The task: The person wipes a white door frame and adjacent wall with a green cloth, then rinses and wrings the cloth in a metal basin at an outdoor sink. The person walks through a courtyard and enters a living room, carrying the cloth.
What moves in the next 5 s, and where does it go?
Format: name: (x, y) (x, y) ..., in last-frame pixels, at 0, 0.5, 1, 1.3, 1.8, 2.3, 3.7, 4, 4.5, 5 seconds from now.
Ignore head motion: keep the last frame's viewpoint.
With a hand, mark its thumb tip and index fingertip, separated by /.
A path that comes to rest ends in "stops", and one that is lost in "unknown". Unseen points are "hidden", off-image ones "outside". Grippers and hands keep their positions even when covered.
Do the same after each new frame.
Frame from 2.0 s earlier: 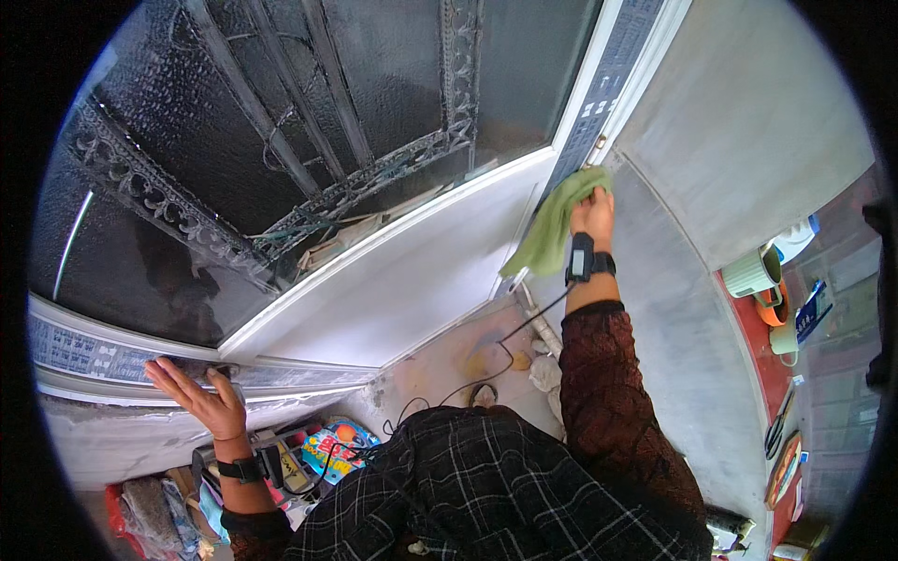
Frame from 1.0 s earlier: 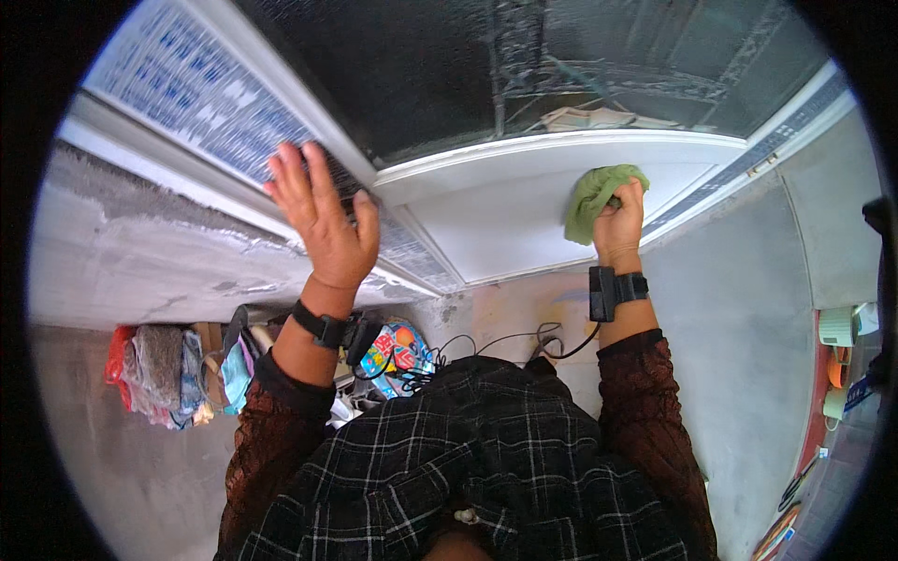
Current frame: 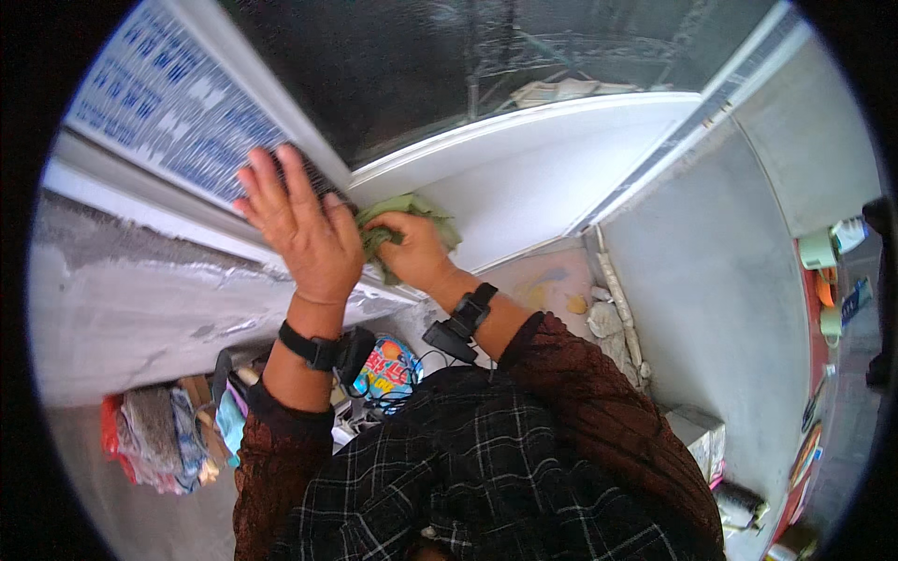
green cloth: (404, 223) (424, 232) (494, 205) (585, 179) (654, 158) (720, 122) (583, 182) (492, 235) (525, 304) (598, 296)
left hand: (328, 196)/(287, 144) (321, 197)/(277, 148) (315, 198)/(268, 153) (313, 200)/(263, 157) (313, 199)/(260, 159) (322, 200)/(249, 164) (329, 196)/(263, 154) (325, 195)/(279, 149) (338, 195)/(287, 144) (339, 211)/(314, 160)
right hand: (380, 246)/(368, 227) (401, 253)/(387, 247) (497, 214)/(487, 205) (584, 187)/(575, 177) (669, 155)/(669, 144) (709, 122)/(734, 116) (581, 183)/(592, 172) (491, 246)/(490, 228) (536, 299)/(540, 286) (619, 297)/(612, 285)

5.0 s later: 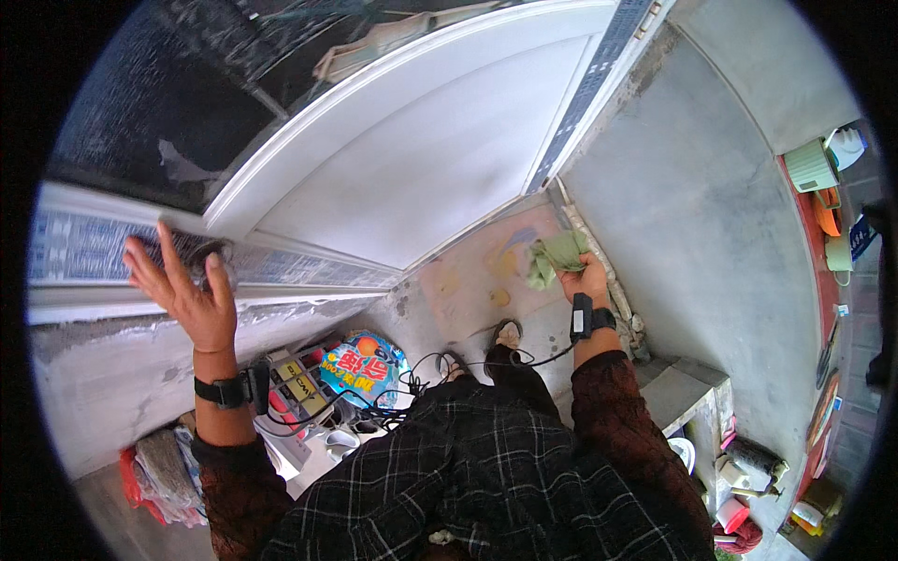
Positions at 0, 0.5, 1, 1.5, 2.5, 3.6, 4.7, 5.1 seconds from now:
green cloth: (557, 257) (561, 126) (489, 163) (341, 254) (482, 132) (461, 190) (368, 257) (408, 239)
right hand: (580, 254)/(572, 242) (574, 133)/(568, 118) (500, 158)/(493, 153) (342, 259)/(343, 247) (507, 111)/(501, 104) (453, 193)/(457, 183) (361, 278)/(374, 274) (411, 238)/(418, 235)

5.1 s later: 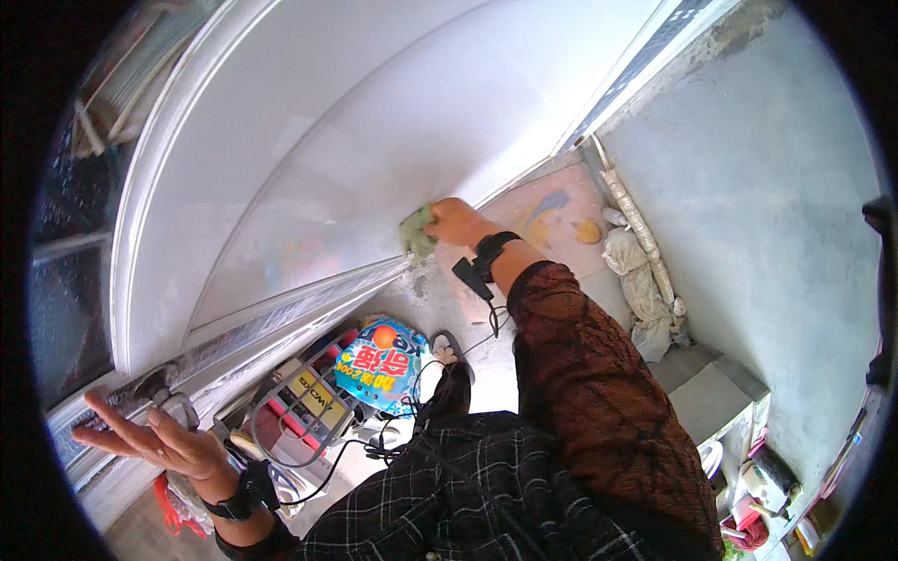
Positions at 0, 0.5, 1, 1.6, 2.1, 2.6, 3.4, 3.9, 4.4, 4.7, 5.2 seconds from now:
green cloth: (417, 233) (537, 150) (561, 136) (424, 236) (409, 244) (512, 173) (446, 244) (496, 304) (518, 320) (560, 317) (567, 213)
right hand: (420, 233)/(429, 225) (536, 152)/(557, 150) (564, 130)/(564, 127) (408, 249)/(413, 240) (399, 258)/(409, 245) (510, 181)/(513, 174) (452, 247)/(450, 240) (487, 329)/(487, 316) (520, 366)/(516, 332) (559, 378)/(554, 351) (571, 398)/(570, 389)

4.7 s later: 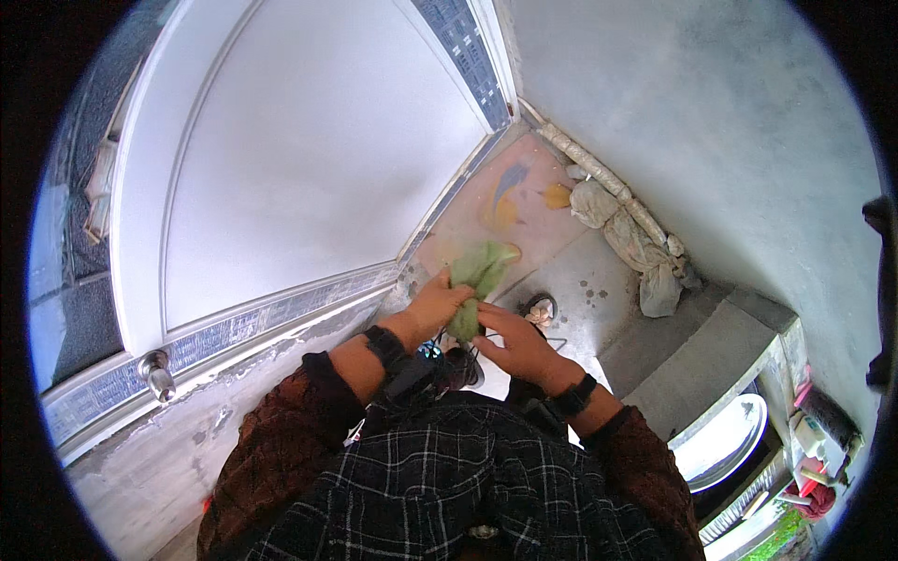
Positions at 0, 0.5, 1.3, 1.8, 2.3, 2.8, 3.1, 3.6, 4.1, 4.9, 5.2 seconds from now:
green cloth: (477, 280) (498, 180) (516, 133) (505, 124) (495, 141) (481, 159) (468, 174) (437, 218) (470, 175) (491, 141) (483, 144)
left hand: (470, 290)/(474, 274) (479, 193)/(492, 176) (503, 125)/(513, 113) (485, 130)/(496, 118) (472, 155)/(483, 141) (457, 174)/(468, 160) (443, 194)/(454, 178) (415, 233)/(422, 223) (450, 184)/(474, 176) (474, 155)/(479, 145) (471, 165)/(473, 155)
right hand: (478, 343)/(468, 316) (559, 371)/(559, 362) (514, 387)/(513, 381) stops

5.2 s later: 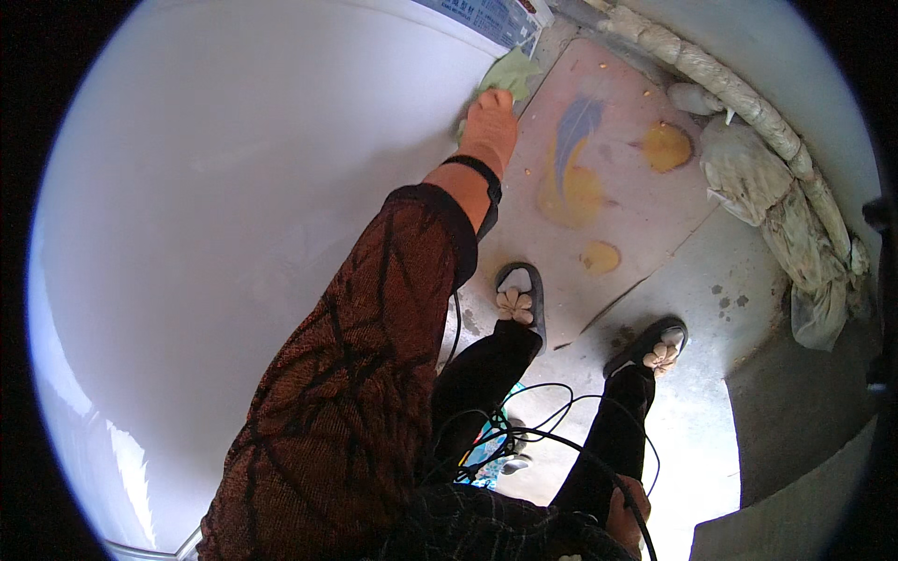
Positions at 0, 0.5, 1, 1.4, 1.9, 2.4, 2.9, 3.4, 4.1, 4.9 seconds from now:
green cloth: (507, 79) (481, 148) (463, 216) (460, 250) (436, 325) (456, 236) (459, 257) (454, 275) (459, 341) (471, 282)
left hand: (498, 122)/(496, 102) (472, 201)/(470, 186) (458, 258)/(456, 238) (452, 279)/(448, 271) (424, 353)/(428, 335) (457, 283)/(457, 257) (457, 297)/(452, 280) (455, 312)/(450, 302) (443, 361)/(442, 355) (476, 302)/(469, 298)
right hand: (619, 492)/(618, 481) (619, 494)/(618, 484) (627, 492)/(626, 482) (647, 497)/(647, 485) (672, 491)/(674, 474) (659, 475)/(662, 460) (646, 477)/(644, 464) (647, 477)/(643, 464) (642, 473)/(636, 463) (640, 473)/(635, 466)

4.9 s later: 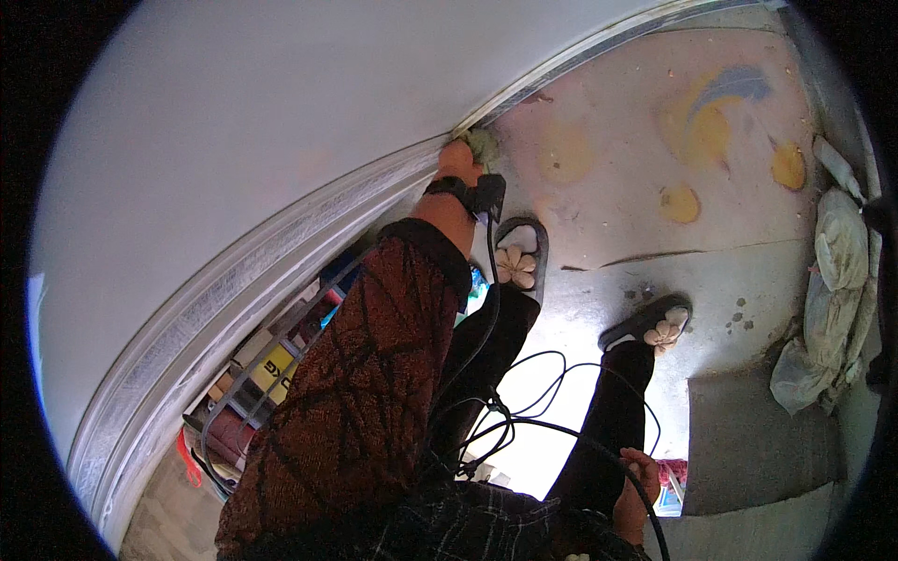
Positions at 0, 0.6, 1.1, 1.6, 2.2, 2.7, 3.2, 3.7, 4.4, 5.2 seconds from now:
green cloth: (480, 146) (588, 83) (519, 147) (520, 118) (670, 128) (741, 325) (696, 257) (584, 96) (757, 20) (639, 129)
left hand: (477, 173)/(466, 164) (578, 101)/(570, 85) (497, 178)/(493, 158) (524, 137)/(509, 111) (648, 123)/(650, 100) (717, 355)/(738, 282) (627, 257)/(634, 242) (460, 291)/(468, 270) (457, 265)/(464, 254) (473, 267)/(479, 258)
right hand: (636, 464)/(629, 454) (636, 465)/(630, 454) (633, 463)/(628, 451) (631, 462)/(626, 451) (641, 463)/(641, 449) (677, 474)/(752, 409) (709, 283)/(701, 251) (587, 99)/(572, 98) (747, 22)/(755, 21) (657, 175)/(653, 136)

